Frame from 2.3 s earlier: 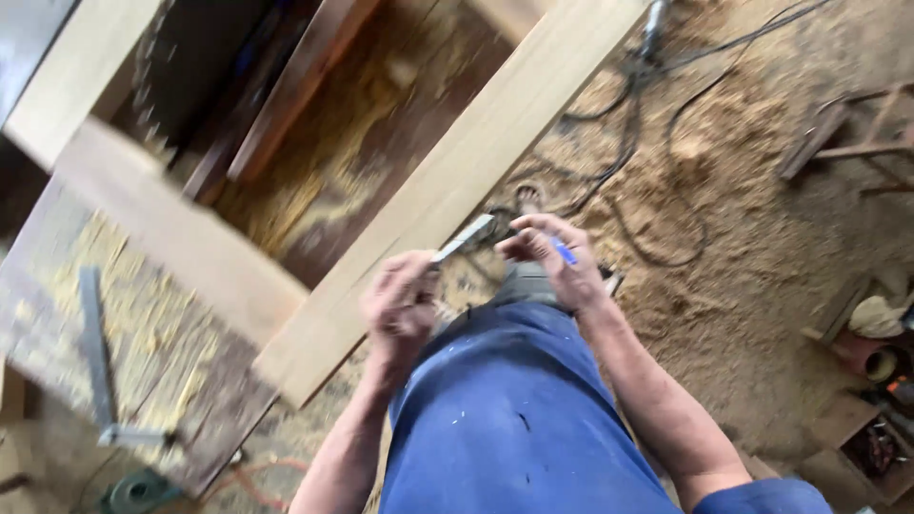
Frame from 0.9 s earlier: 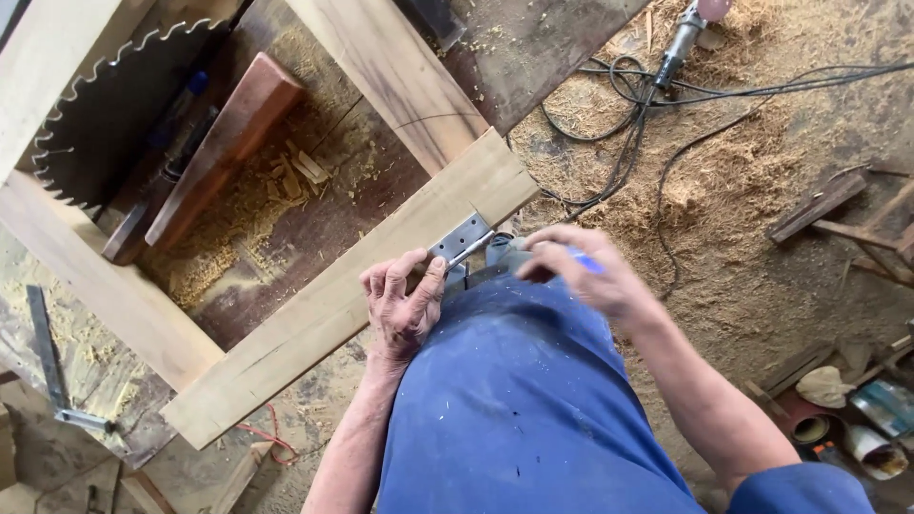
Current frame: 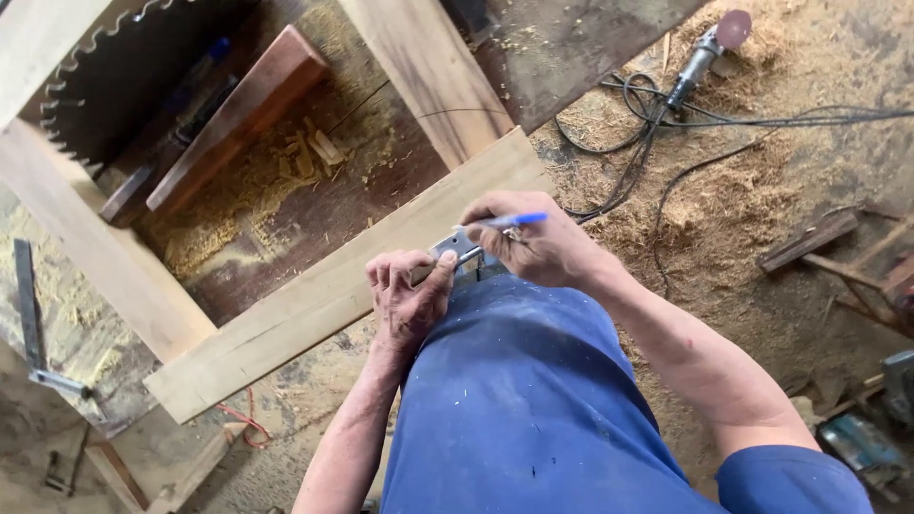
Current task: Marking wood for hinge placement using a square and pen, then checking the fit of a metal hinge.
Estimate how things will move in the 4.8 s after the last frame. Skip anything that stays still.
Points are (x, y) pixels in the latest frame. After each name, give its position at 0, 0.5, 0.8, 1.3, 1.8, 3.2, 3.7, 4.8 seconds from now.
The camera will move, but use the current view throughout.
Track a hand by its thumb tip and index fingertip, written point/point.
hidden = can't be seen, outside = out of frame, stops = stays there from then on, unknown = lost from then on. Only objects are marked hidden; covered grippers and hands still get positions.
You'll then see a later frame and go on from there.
metal hinge: (457, 247) (475, 228) (486, 225) (466, 242) (459, 244) (465, 243) stops
blue ballpoint pen: (507, 221) (459, 272) (446, 279) (373, 292) (408, 308) (398, 296) (380, 271) (455, 287)
left hand: (448, 266)/(453, 262) (437, 273)/(437, 264) (433, 268)/(436, 254) (397, 276)/(394, 279) (424, 286)/(419, 279) (415, 280)/(417, 275) (403, 259)/(396, 258) (450, 277)/(449, 262)
right hand: (470, 231)/(464, 227) (435, 272)/(422, 251) (427, 277)/(411, 241) (459, 272)/(429, 236) (461, 266)/(432, 244) (458, 266)/(438, 251) (461, 267)/(440, 254) (492, 259)/(484, 258)

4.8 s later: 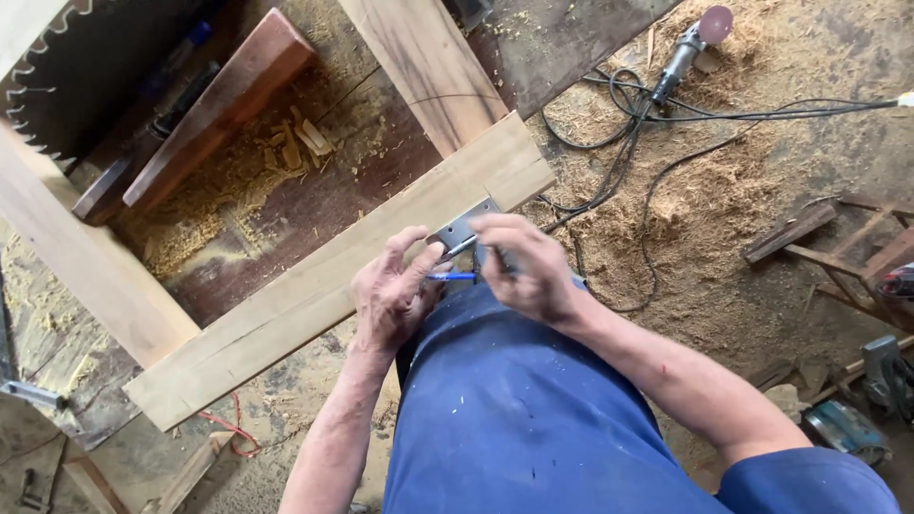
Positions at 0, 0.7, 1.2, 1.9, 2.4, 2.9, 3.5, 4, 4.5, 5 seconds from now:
blue ballpoint pen: (447, 277) (442, 284) (439, 286) (440, 286) (441, 286) (438, 285) (439, 283) (424, 258) stops
left hand: (442, 266)/(440, 251) (440, 257)/(447, 247) (441, 257)/(445, 249) (446, 258)/(446, 249) (448, 256)/(446, 248) (445, 258)/(445, 250) (445, 260)/(442, 253) (415, 245)/(424, 239) (416, 244)/(420, 241) (414, 242)/(415, 239)
right hand: (484, 246)/(476, 245) (452, 237)/(456, 260) (451, 237)/(453, 261) (449, 236)/(452, 259) (449, 237)/(452, 260) (448, 235)/(451, 257) (453, 227)/(453, 253) (451, 220)/(454, 250) (450, 223)/(458, 249) (454, 224)/(461, 248)

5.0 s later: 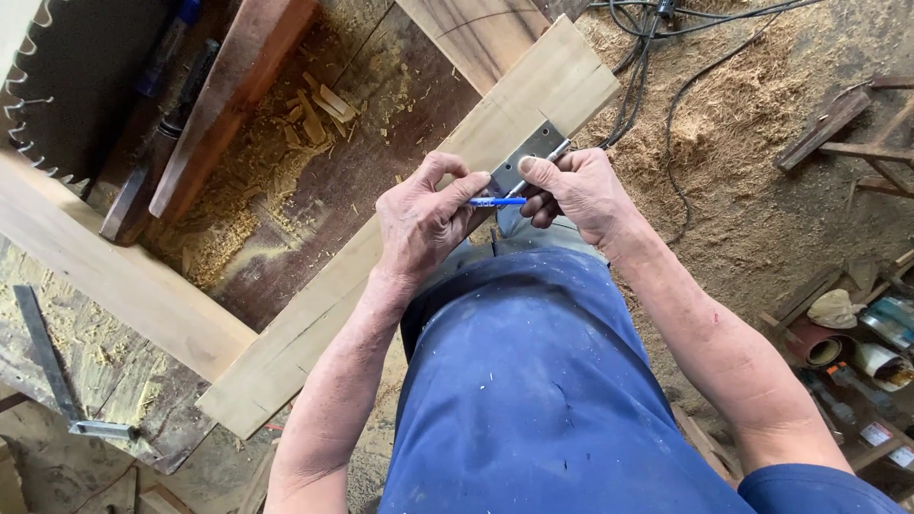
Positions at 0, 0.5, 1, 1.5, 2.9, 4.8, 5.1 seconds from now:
metal hinge: (528, 160) (529, 161) (522, 164) (536, 158) (537, 156) (693, 160) (764, 124)
blue ballpoint pen: (493, 201) (493, 203) (446, 155) (495, 141) (496, 132) (377, 369) (441, 406)
left hand: (482, 188)/(484, 184) (493, 194)/(491, 188) (504, 139)/(506, 141) (539, 129)/(550, 119) (536, 134)/(544, 129) (417, 354)/(430, 332) (467, 382)/(472, 358)
right hand: (516, 164)/(525, 191) (512, 162)/(523, 191) (513, 161)/(522, 192) (515, 165)/(523, 193) (513, 165)/(522, 193) (687, 159)/(689, 155) (761, 118)/(741, 130)

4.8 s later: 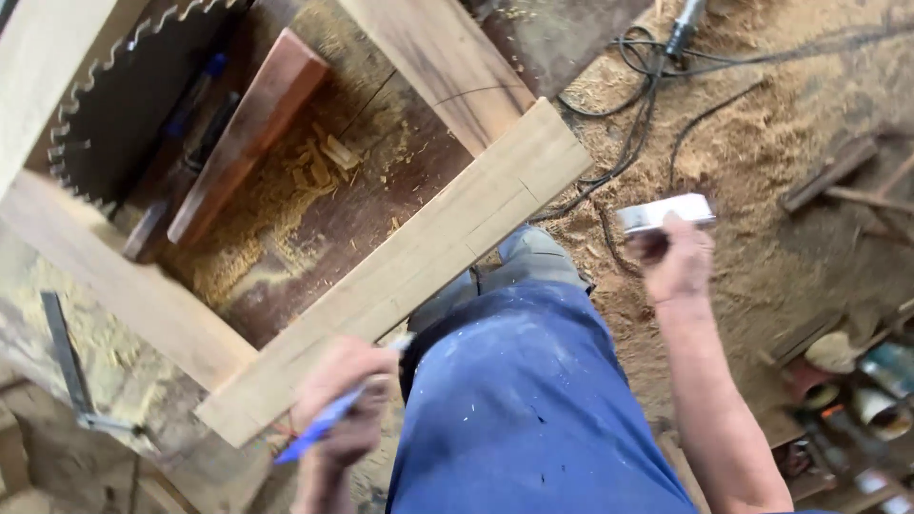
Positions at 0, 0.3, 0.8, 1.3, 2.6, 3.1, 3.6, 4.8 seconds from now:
metal hinge: (665, 216) (737, 186) (431, 344) (246, 417) (231, 267) (231, 267) (231, 267) hidden
blue ballpoint pen: (338, 405) (395, 442) outside outside (245, 449) (389, 410) (584, 279) (482, 331)
metal try square: (74, 374) (74, 374) (74, 374) (74, 374) (74, 374) (57, 332) hidden (347, 112)
left hand: (375, 395)/(392, 373) (421, 422)/(429, 399) (135, 494)/(142, 474) (113, 500)/(106, 497) (51, 409)/(29, 397) (74, 365)/(69, 347) (172, 427)/(165, 400) (439, 215)/(423, 197)
right hand: (660, 214)/(663, 210) (734, 180)/(716, 189) (435, 343)/(435, 358) (242, 413)/(254, 432) (228, 426)/(206, 429) (369, 382)/(365, 371) (560, 239)/(560, 239) (452, 319)/(478, 262)

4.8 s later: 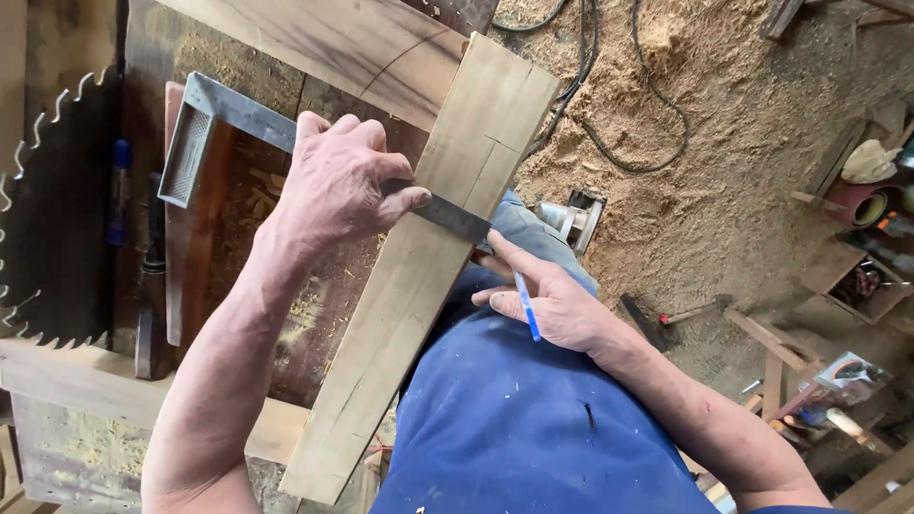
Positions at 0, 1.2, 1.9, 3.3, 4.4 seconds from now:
blue ballpoint pen: (524, 300) (529, 296) (525, 299) (525, 299) (552, 253)
metal try square: (278, 131) (275, 137) (277, 137) (278, 135) (306, 58)
left hand: (426, 198)/(402, 186) (429, 195)/(402, 192) (427, 194)/(400, 194) (428, 195)/(399, 196) (452, 134)/(425, 141)
right hand: (488, 302)/(489, 230) (485, 296)/(483, 230) (484, 300)/(481, 239) (482, 301)/(478, 240) (515, 251)/(510, 181)

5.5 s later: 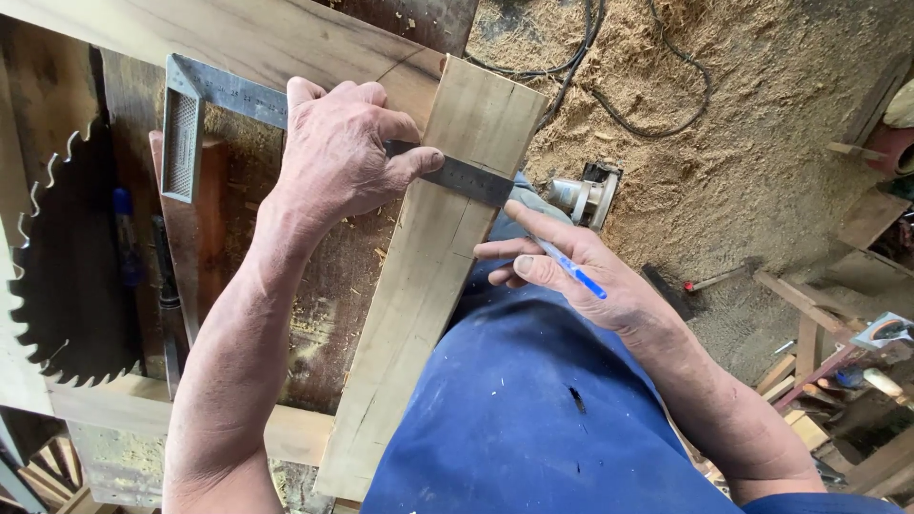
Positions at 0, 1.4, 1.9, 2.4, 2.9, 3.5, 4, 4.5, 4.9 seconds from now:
blue ballpoint pen: (567, 264) (627, 234) (560, 213) (572, 198) (613, 208) (606, 213) (602, 218) (585, 213) (553, 204)
right hand: (522, 266)/(506, 199) (571, 206)/(558, 175) (500, 183)/(500, 184) (509, 183)/(511, 178) (590, 179)/(577, 155) (581, 181)/(573, 177) (572, 187)/(565, 186) (553, 186)/(531, 158) (506, 186)/(502, 178)

